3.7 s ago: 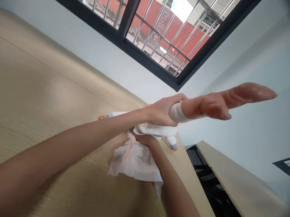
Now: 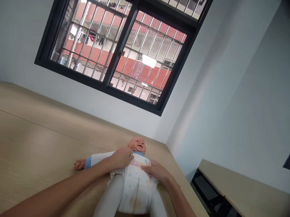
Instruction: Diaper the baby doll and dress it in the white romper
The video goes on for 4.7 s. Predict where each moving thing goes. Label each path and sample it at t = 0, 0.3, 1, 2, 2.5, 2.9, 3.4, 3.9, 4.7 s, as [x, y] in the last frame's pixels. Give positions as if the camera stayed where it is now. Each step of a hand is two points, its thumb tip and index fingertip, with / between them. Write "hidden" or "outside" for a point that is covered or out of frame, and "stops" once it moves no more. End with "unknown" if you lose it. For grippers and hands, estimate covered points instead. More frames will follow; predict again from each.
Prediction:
white printed diaper: [135, 184] [135, 185] [135, 188] [132, 194] [130, 193] [130, 191] [130, 195] [127, 198] [134, 194]
left hand: [133, 157]/[129, 160] [139, 153]/[138, 156] [145, 179]/[145, 185] [145, 181]/[146, 185] [150, 180]/[154, 163] [152, 177]/[150, 172] [153, 183]/[152, 179] [154, 171]/[150, 172] [151, 172]/[148, 159]

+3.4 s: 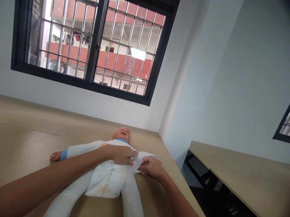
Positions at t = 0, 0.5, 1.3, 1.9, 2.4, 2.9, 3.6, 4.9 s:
white printed diaper: [109, 176] [104, 178] [108, 173] [108, 172] [108, 173] [109, 174] [111, 170] [112, 166]
left hand: [132, 164]/[132, 160] [130, 153]/[128, 154] [126, 154]/[127, 143] [120, 149]/[120, 147] [114, 158]/[112, 153] [117, 149]/[113, 150] [117, 143]/[115, 148] [118, 143]/[115, 147]
right hand: [137, 169]/[140, 169] [139, 170]/[141, 168] [131, 156]/[132, 159] [130, 159]/[127, 150] [134, 163]/[133, 156] [135, 157]/[132, 156] [138, 153]/[136, 161] [134, 155]/[132, 155]

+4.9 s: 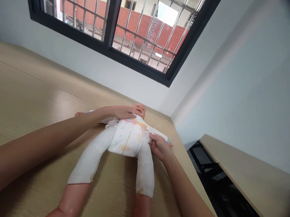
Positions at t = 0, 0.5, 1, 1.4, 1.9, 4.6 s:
white printed diaper: [128, 137] [125, 144] [123, 147] [123, 147] [121, 146] [128, 137]
left hand: [135, 118]/[132, 120] [148, 135]/[145, 139] [148, 143]/[148, 148] [146, 142]/[144, 147] [146, 141]/[139, 142] [126, 132]/[139, 125]
right hand: [149, 133]/[147, 131] [146, 136]/[146, 138] [150, 151]/[157, 151] [153, 148]/[154, 149] [156, 146]/[159, 147] [140, 118]/[140, 122]

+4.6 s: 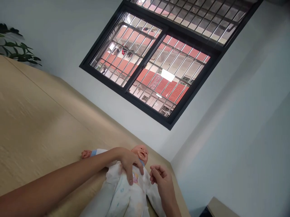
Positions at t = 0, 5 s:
white printed diaper: [130, 193] [130, 200]
right hand: [148, 169]/[146, 174] [150, 166]/[149, 167]

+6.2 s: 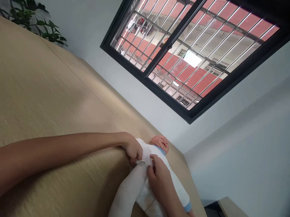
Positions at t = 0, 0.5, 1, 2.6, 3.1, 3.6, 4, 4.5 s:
baby doll in white outfit: [152, 169] [152, 169] [154, 168] [158, 169] [158, 170] [154, 172] [152, 172] [152, 172]
white printed diaper: [147, 181] [150, 174] [152, 168] [154, 169] [153, 170] [152, 170] [155, 183] [156, 186]
right hand: [152, 167]/[148, 159] [146, 182]/[138, 172] [157, 202]/[135, 188] [173, 195]/[167, 183] [173, 195]/[166, 184] [158, 211]/[136, 199] [151, 168]/[141, 164] [151, 156]/[144, 156]

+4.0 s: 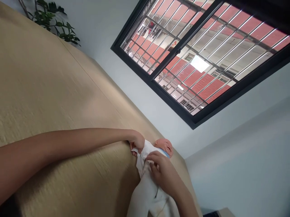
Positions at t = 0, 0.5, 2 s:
white printed diaper: [155, 184] [156, 187] [157, 193]
left hand: [139, 155]/[139, 155] [142, 162]/[141, 160] [144, 156]/[143, 152]
right hand: [154, 168]/[145, 164] [154, 157]/[147, 156] [147, 166]/[146, 168]

